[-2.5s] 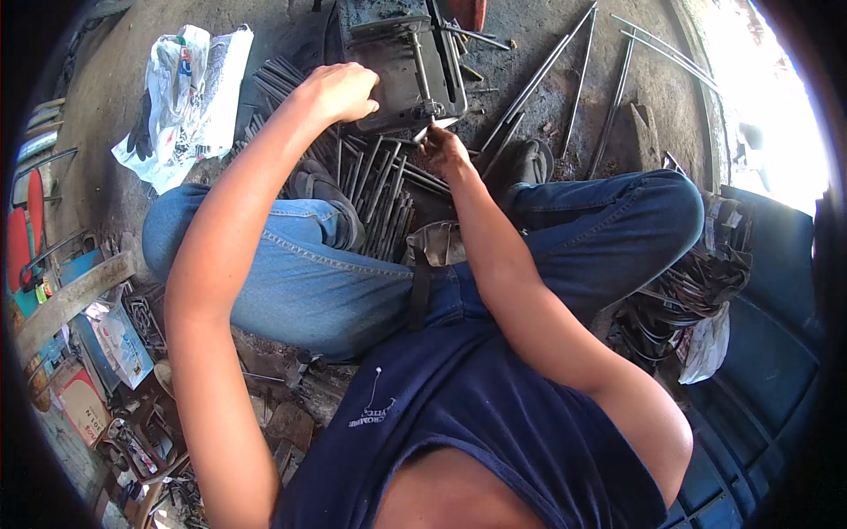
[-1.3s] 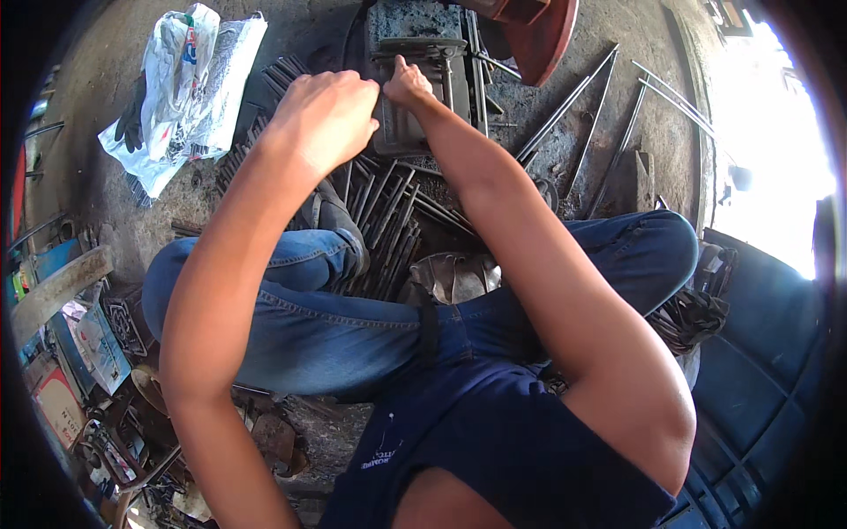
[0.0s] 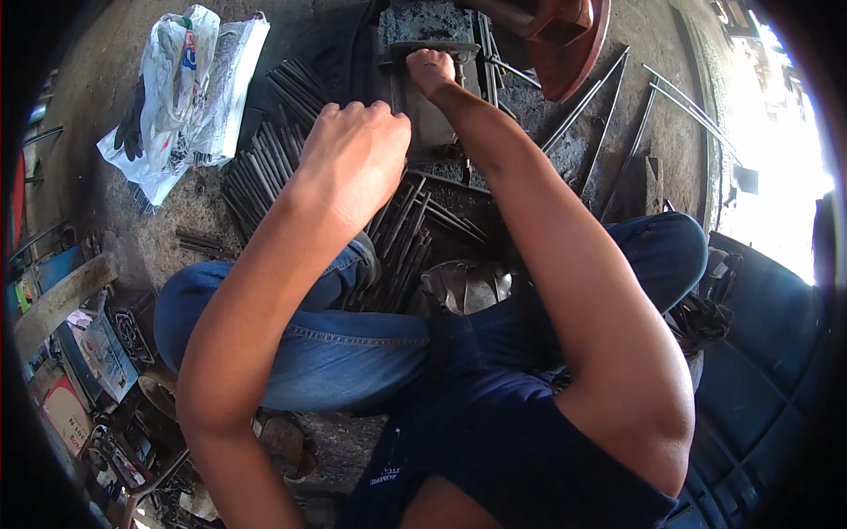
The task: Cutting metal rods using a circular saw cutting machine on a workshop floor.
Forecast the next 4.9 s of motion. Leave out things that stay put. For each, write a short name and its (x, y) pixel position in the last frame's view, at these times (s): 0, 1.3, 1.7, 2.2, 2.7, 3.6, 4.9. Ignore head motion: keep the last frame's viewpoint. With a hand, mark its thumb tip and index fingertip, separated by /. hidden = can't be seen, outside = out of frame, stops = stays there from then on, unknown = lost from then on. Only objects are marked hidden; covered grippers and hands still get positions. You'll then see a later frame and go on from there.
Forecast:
short dark metal rod: (423, 56) (390, 75) (358, 128) (674, 114) (658, 65) (707, 102) (694, 88)
left hand: (390, 157)/(385, 131) (378, 136)/(368, 99) (139, 18)/outside unknown
right hand: (418, 66)/(419, 67) (378, 90)/(379, 87) (357, 127)/(355, 112) (629, 76)/(597, 26) (650, 55)/(633, 29) (697, 77)/(681, 65) (672, 58)/(657, 53)

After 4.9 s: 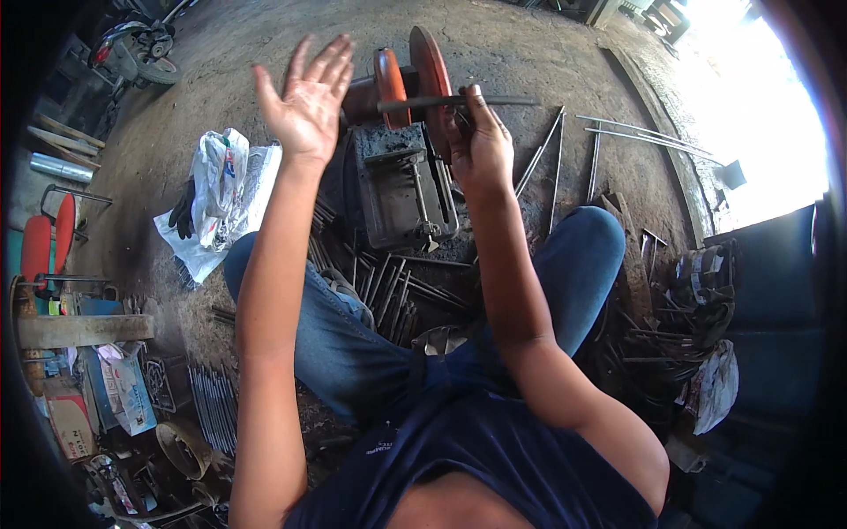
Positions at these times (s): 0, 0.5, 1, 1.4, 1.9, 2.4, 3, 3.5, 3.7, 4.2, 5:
short dark metal rod: (458, 101) (445, 101) (448, 123) (465, 117) (458, 111) (447, 123) (399, 173) (355, 231) (343, 218) (319, 195) (317, 199)
left hand: (246, 70)/(317, 31) (228, 80)/(298, 40) (236, 80)/(307, 43) unknown
right hand: (475, 92)/(466, 96) (424, 121)/(433, 104) (427, 122)/(435, 103) (437, 118)/(448, 100) (464, 100)/(451, 90) (449, 117)/(428, 102) (391, 181)/(390, 174) (344, 227)/(351, 219) (328, 212)/(336, 206) (314, 195)/(314, 174) (312, 197)/(311, 183)

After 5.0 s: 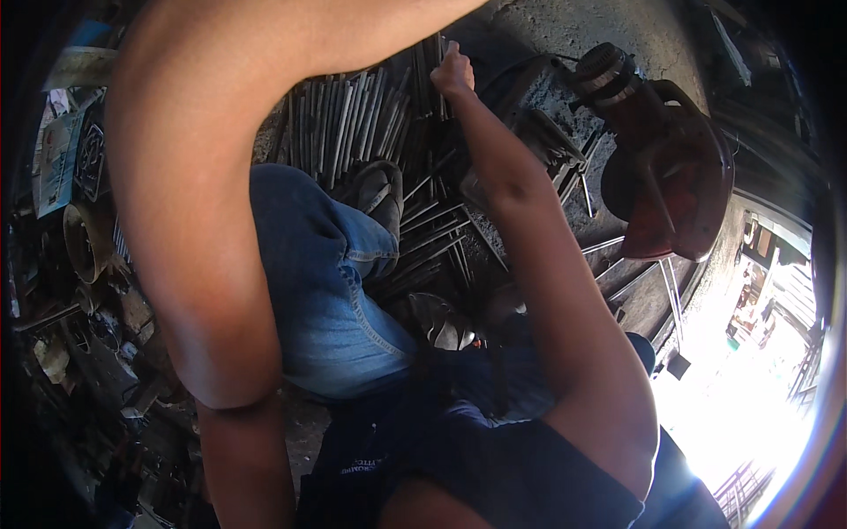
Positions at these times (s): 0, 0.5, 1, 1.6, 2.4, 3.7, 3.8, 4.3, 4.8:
short dark metal rod: (586, 194) (586, 194) (586, 194) (586, 194) (590, 200) (638, 266) (644, 278) (698, 395) (470, 205)
left hand: outside/(422, 52) outside/(428, 69) outside/(466, 53) outside outside outside outside outside outside
right hand: (440, 69)/(451, 55) (462, 62)/(476, 52) (449, 76)/(455, 69) (557, 239)/(555, 237) (574, 185)/(573, 178) (630, 244)/(629, 236) (638, 256)/(637, 247) (691, 381)/(698, 361) (464, 157)/(463, 146)

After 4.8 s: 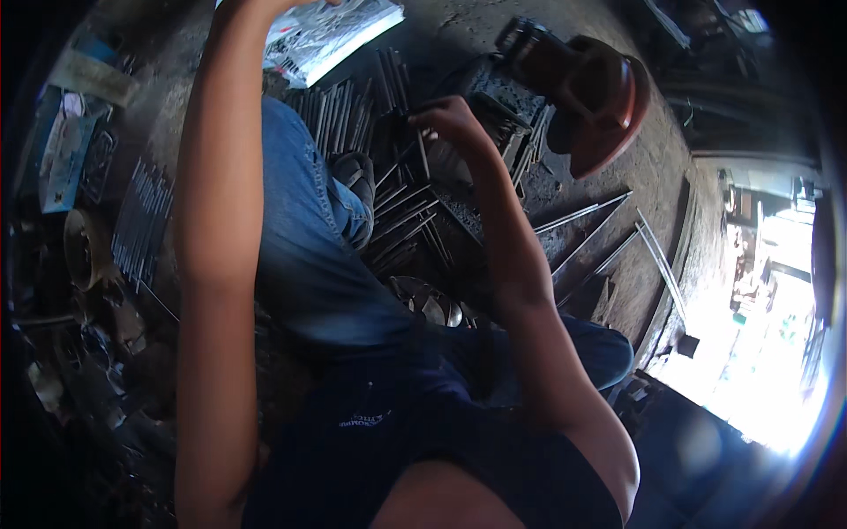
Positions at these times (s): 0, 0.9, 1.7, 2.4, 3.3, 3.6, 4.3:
short dark metal rod: (418, 139) (407, 81) (408, 79) (364, 64) (227, 112) (227, 112) (229, 105)
left hand: outside outside/(288, 12) outside/(292, 13) outside/(385, 9) outside (452, 21)/outside (243, 109)/(235, 112)
right hand: (414, 119)/(414, 115) (409, 82)/(415, 84) (408, 82)/(416, 83) (364, 69)/(372, 70) (251, 120)/(251, 122) (284, 121)/(286, 123) (401, 142)/(399, 143)

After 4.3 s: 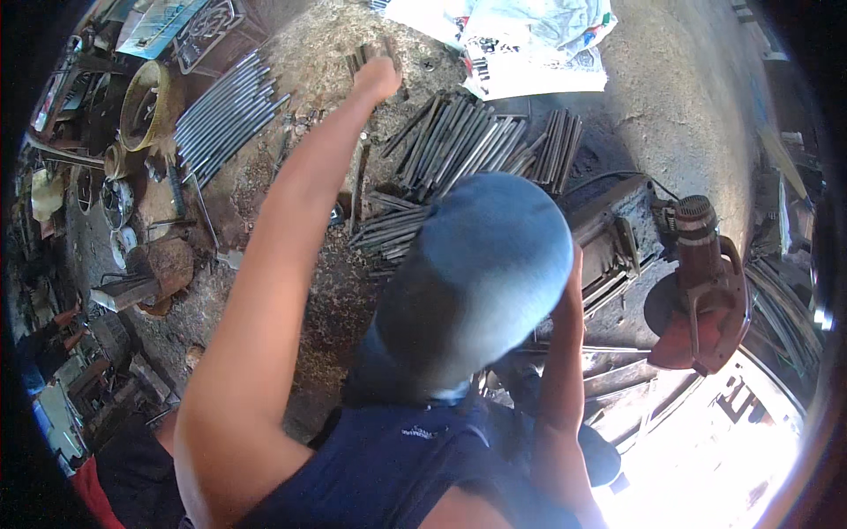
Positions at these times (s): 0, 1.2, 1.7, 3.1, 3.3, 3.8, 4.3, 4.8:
short dark metal rod: (390, 60) (373, 70) hidden hidden hidden hidden hidden hidden
medium-length steel rod: hidden hidden hidden (596, 357) (596, 357) (587, 338) (587, 332) (600, 323)
left hand: (402, 73)/(391, 68) (390, 105)/(380, 84) (408, 74)/(399, 57) (592, 376)/(608, 349) (592, 378)/(609, 354) (577, 381)/(601, 359) (581, 384)/(607, 365) (591, 385)/(617, 365)
right hand: (547, 236)/(541, 230) (547, 247)/(540, 242) (562, 298)/(559, 287) (610, 409)/(611, 403) (593, 365)/(590, 359) (549, 326)/(552, 331) (568, 334)/(568, 334) (574, 357)/(573, 354)

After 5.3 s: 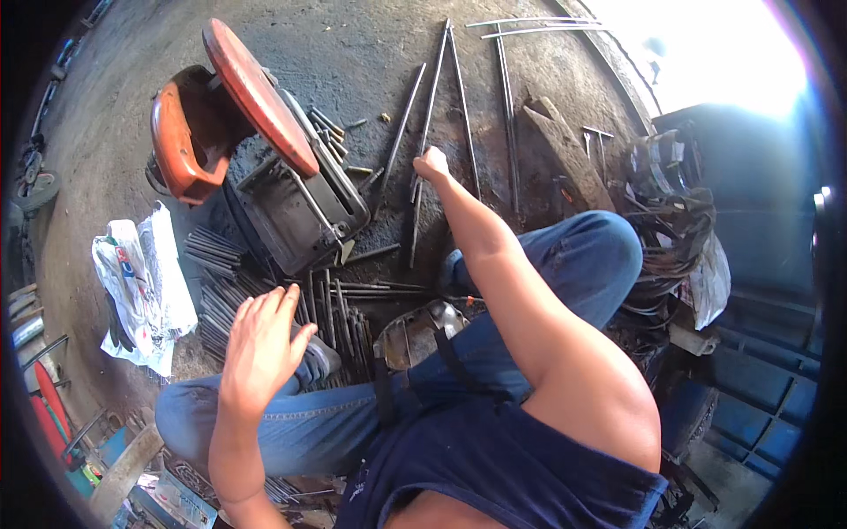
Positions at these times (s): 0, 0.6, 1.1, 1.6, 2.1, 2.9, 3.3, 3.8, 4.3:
long steel rod: (423, 143) (426, 136) (460, 102) outside outside (154, 195) (159, 209) (155, 239) (155, 240)
left hand: (308, 330)/(290, 289) (311, 316)/(295, 279) (309, 313)/(291, 275) (269, 292)/(244, 255) (55, 325)/(73, 226) unknown
right hand: (418, 161)/(424, 160) (421, 140)/(424, 148) (451, 108)/(449, 130) outside/(514, 13) outside (359, 141)/(397, 129) (344, 163)/(380, 156) (330, 198)/(360, 194) (330, 190)/(339, 186)

